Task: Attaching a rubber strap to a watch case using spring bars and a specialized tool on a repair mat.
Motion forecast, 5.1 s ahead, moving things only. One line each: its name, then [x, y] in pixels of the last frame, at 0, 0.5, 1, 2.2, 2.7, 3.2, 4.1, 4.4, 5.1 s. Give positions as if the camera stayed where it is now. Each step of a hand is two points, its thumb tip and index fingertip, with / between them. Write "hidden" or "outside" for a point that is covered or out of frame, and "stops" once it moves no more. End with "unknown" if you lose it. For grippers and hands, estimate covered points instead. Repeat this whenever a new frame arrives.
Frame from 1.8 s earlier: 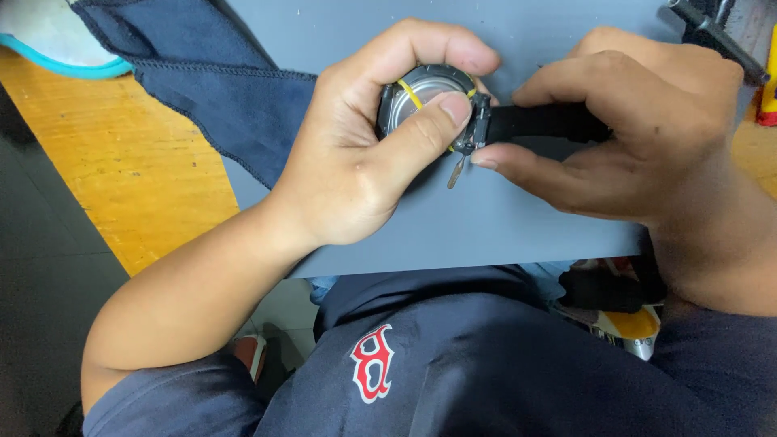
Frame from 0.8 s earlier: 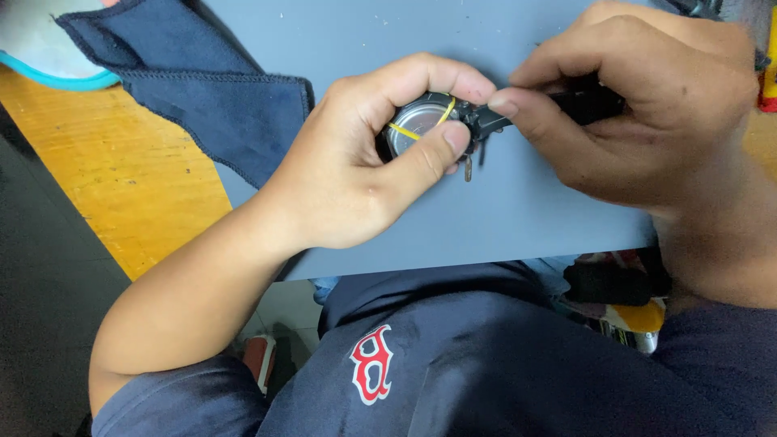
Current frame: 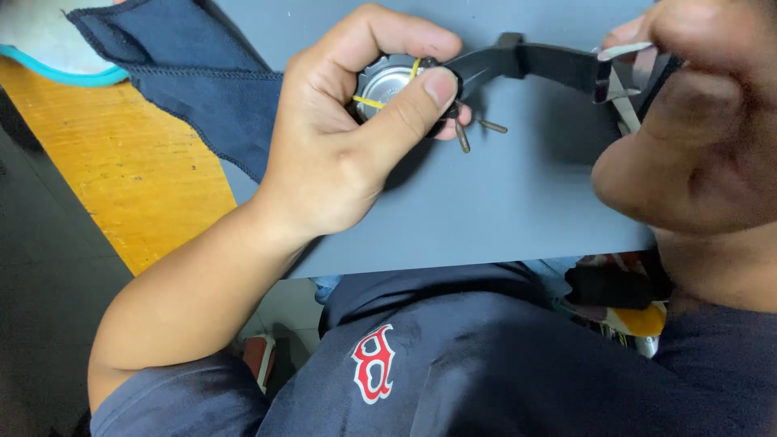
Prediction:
black watch case with yellow rubber band: [401, 95] [394, 108] [411, 142] [414, 146] [417, 145] [417, 150] [417, 148] [418, 146] [378, 117]
black rubber strap with buckle: [552, 63] [555, 38] [576, 89] [577, 88] [578, 85] [581, 92] [571, 91] [572, 85] [571, 69]
small metal screwdriver bit: [463, 137] [463, 151] [462, 203] [459, 209] [462, 208] [457, 214] [456, 210] [457, 207] [455, 167]
small metal screwdriver bit: hidden [493, 111] [496, 162] [493, 164] [494, 161] [495, 166] [491, 163] [489, 158] [509, 99]
left hand: [449, 82]/[452, 55] [438, 91]/[441, 53] [444, 132]/[468, 97] [446, 133]/[471, 102] [447, 133]/[475, 101] [449, 134]/[476, 109] [449, 132]/[473, 106] [450, 131]/[474, 105] [428, 102]/[430, 66]
right hand: [704, 88]/[658, 18] [533, 98]/[518, 85] [490, 157]/[480, 164] [480, 172]/[485, 177] [479, 174]/[474, 177] [478, 180]/[468, 177] [481, 151]/[462, 175] [477, 155]/[472, 181] [530, 75]/[544, 68]

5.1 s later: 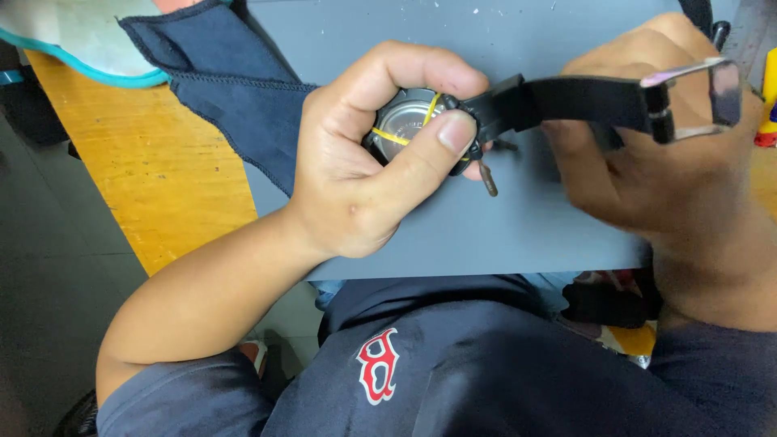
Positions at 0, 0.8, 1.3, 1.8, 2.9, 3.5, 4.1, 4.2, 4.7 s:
black watch case with yellow rubber band: [420, 131] [471, 155] [469, 157] [454, 158] [447, 146] [443, 141] [446, 144] [445, 143] [449, 149]
black rubber strap with buckle: [595, 100] [610, 165] [601, 170] [594, 155] [592, 130] [579, 110] [564, 121] stops
small metal screwdriver bit: [487, 178] [511, 172] [506, 173] [498, 179] [494, 179] [486, 187] [487, 188] [486, 186] [483, 179]
small metal screwdriver bit: [531, 120] [553, 61] stops
left hand: [467, 121]/[469, 90] [481, 154]/[519, 117] [480, 155]/[513, 121] [495, 151]/[502, 125] [486, 133]/[492, 113] [493, 132]/[489, 120] [485, 133]/[495, 125] stops
right hand: [549, 100]/[560, 94] [528, 154]/[550, 121] [521, 153]/[544, 128] [515, 142]/[541, 113] [511, 145]/[540, 93] [522, 130]/[514, 130] [516, 139]/[509, 135] [512, 138]/[508, 135] [506, 126]/[504, 140]

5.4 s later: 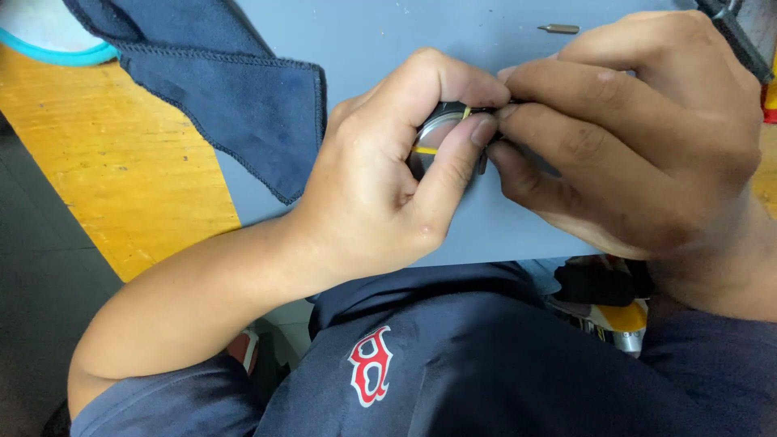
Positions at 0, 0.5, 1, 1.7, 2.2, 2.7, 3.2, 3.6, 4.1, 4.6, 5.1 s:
black watch case with yellow rubber band: [448, 140] [448, 137] [453, 135] [467, 148] [476, 142] [468, 142] [463, 139] [465, 137] [461, 137] [452, 139] [433, 143]
small metal screwdriver bit: [482, 164] [487, 172] [501, 184] [513, 173] [510, 164] [498, 164] [494, 162] [495, 162] [489, 159] hidden hidden
left hand: [481, 117]/[496, 100] [487, 116]/[498, 100] [501, 116]/[504, 111] [478, 126]/[518, 113] [458, 119]/[512, 108] [442, 108]/[499, 120] [437, 97]/[495, 111] [436, 95]/[496, 116] [431, 97]/[498, 109] [431, 123]/[488, 117] [451, 133]/[488, 101]
right hand: [492, 141]/[499, 114] [500, 116]/[511, 124] [519, 117]/[519, 121] [535, 145]/[520, 135] [534, 133]/[520, 150] [541, 137]/[514, 147] [536, 135]/[509, 150] [535, 142]/[515, 157] [534, 143]/[516, 164] [549, 179]/[516, 175] [530, 162]/[526, 151]

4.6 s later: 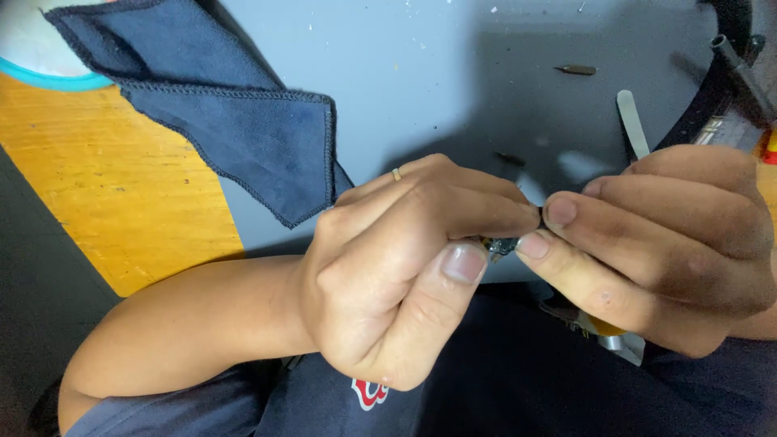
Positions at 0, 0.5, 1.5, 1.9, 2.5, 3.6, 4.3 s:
black watch case with yellow rubber band: [478, 246] [456, 236] [474, 198] [474, 200] [466, 190] stops
black rubber strap with buckle: hidden [541, 205] hidden hidden hidden [571, 180] [574, 178]
left hand: [461, 241]/[513, 217] [477, 234]/[512, 195] [503, 185]/[518, 171] [499, 188]/[515, 177] [498, 175]/[506, 170] stops
right hand: [561, 248]/[528, 241] [542, 224]/[541, 219] [517, 171]/[535, 175] [519, 173]/[529, 185] [515, 173]/[527, 178] [514, 165]/[529, 179] [515, 159]/[529, 172]

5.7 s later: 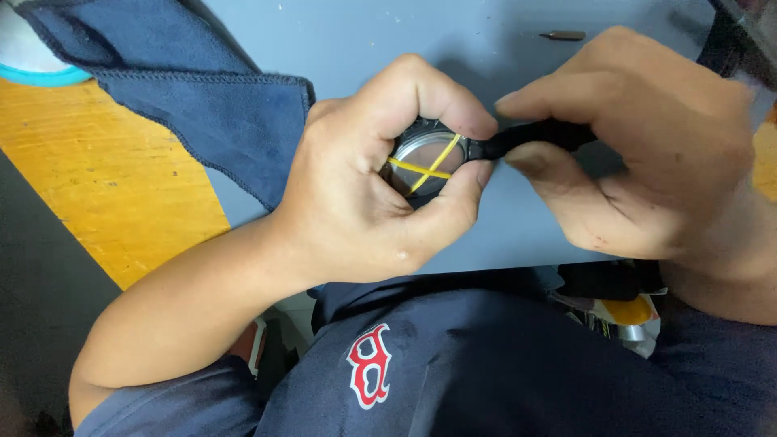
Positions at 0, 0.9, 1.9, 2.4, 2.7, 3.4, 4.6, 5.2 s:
black watch case with yellow rubber band: [429, 161] [454, 158] [447, 163] [442, 155] [444, 159] [451, 168] [438, 159] [447, 166]
left hand: [483, 164]/[475, 137] [465, 146]/[486, 119] [463, 146]/[481, 130] [462, 149]/[478, 123] [461, 151]/[481, 123] [468, 158]/[489, 131] [451, 142]/[483, 133] [462, 147]/[496, 131]
right hand: [518, 115]/[512, 111] [486, 133]/[507, 119] [480, 143]/[519, 138] [480, 156]/[530, 162] [484, 156]/[522, 157] [485, 167]/[518, 162] [480, 158]/[505, 146] [478, 158]/[504, 155]

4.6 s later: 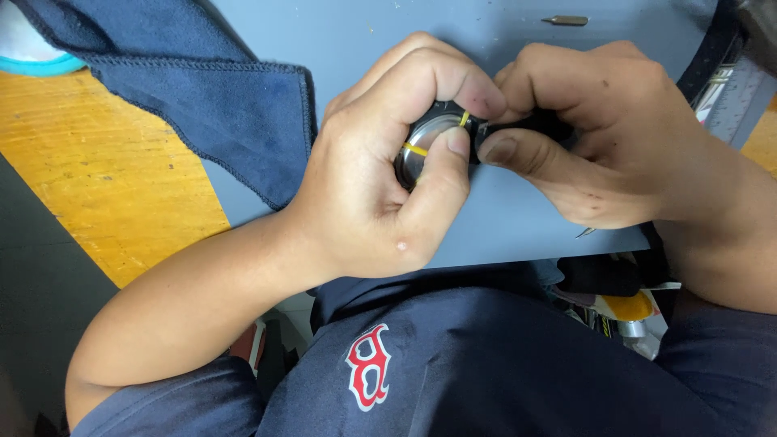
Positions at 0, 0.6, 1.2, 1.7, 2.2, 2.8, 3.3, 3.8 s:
black watch case with yellow rubber band: [437, 146] [446, 153] [442, 147] [437, 139] [408, 56] [416, 132] [426, 124] [376, 36]
black rubber strap with buckle: [543, 125] [547, 125] [546, 123] [551, 117] [564, 81] [575, 198] [581, 189] [558, 94]
left hand: [450, 127]/[483, 118] [462, 133]/[497, 116] [458, 129]/[494, 114] [454, 132]/[480, 103] [424, 79]/outside [431, 159]/[419, 26] [440, 161]/[428, 25] [391, 58]/outside
right hand: [480, 148]/[505, 135] [477, 148]/[505, 144] [477, 145]/[516, 142] [494, 129]/[506, 124] [555, 76]/[549, 52] [489, 202]/[554, 109] [485, 185]/[532, 145] [704, 192]/[720, 163]

